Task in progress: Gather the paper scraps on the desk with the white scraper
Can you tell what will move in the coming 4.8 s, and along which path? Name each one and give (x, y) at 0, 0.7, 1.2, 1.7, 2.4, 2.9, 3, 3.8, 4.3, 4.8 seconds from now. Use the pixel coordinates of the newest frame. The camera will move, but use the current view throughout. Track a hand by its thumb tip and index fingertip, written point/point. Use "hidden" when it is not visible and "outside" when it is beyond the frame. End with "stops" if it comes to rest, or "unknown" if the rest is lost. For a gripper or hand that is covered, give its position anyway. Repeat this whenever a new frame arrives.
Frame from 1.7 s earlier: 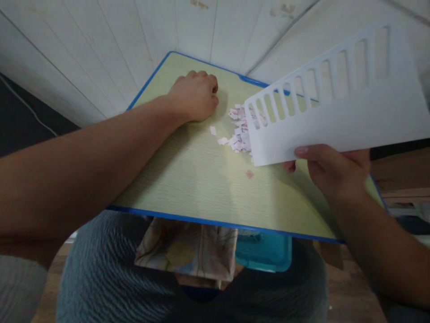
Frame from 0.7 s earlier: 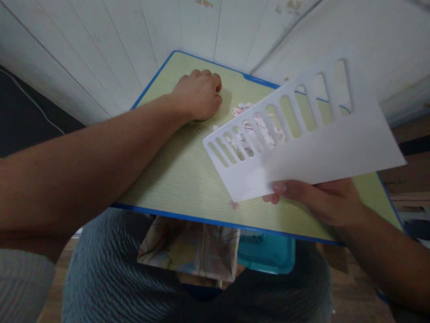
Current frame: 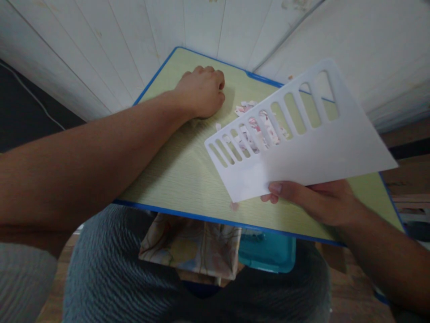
white slotted plastic scraper: (301, 142) (290, 146) (335, 107) (331, 118) (330, 115) (306, 131) (298, 138) (281, 172) (378, 89) (355, 102)
pile of torn paper scraps: (254, 130) (254, 130) (254, 130) (255, 123) (254, 122) (262, 127) stops
right hand: (264, 186)/(268, 204) (261, 195)/(268, 211) (281, 142)/(289, 159) (287, 150)/(299, 165) (289, 150)/(300, 165) (293, 169)/(305, 173) (295, 176)/(306, 181) (297, 209)/(308, 208) (323, 134)/(330, 146) (300, 138)/(312, 150)

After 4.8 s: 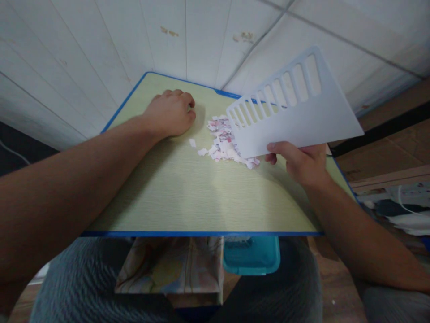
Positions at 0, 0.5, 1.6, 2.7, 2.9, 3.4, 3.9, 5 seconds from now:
white slotted plastic scraper: (296, 115) (293, 117) (285, 125) (278, 125) (279, 127) (278, 125) (278, 126) (265, 142)
pile of torn paper scraps: (226, 142) (225, 144) (224, 141) (219, 137) stops
right hand: (264, 146)/(274, 156) (261, 152)/(272, 159) (265, 158)/(274, 158) (244, 162)/(258, 177) (245, 162)/(260, 176) (241, 163)/(255, 175) (241, 163)/(255, 175) (240, 182)/(248, 198)

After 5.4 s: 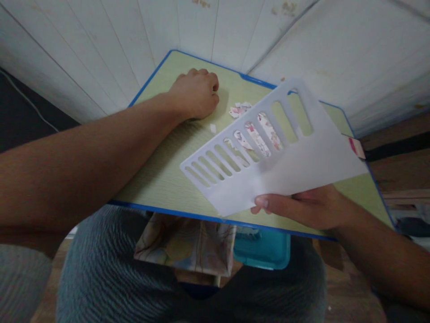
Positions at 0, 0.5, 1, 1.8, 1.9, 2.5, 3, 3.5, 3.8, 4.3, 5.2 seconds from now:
white slotted plastic scraper: (274, 159) (283, 143) (284, 144) (321, 110) (312, 115) (299, 125) (278, 149) (274, 171) (332, 99) (322, 114) (316, 176)
right hand: (251, 203)/(256, 211) (254, 189)/(261, 204) (256, 189)/(260, 205) (274, 145)/(287, 159) (269, 149)/(282, 163) (266, 162)/(280, 172) (276, 192)/(283, 196) (286, 210)/(292, 209) (296, 145)/(303, 154) (294, 149)/(306, 152) (299, 200)/(299, 207)

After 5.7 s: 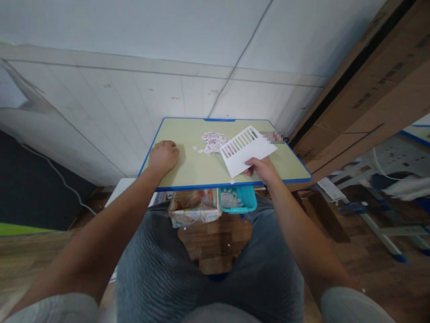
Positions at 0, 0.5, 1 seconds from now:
white slotted plastic scraper: (247, 152) (254, 147) (255, 131)
left hand: (175, 150)/(174, 146) (175, 150)/(175, 147) (176, 142)/(176, 138)
right hand: (245, 163)/(247, 163) (248, 147)/(249, 152) (244, 141)/(247, 142)

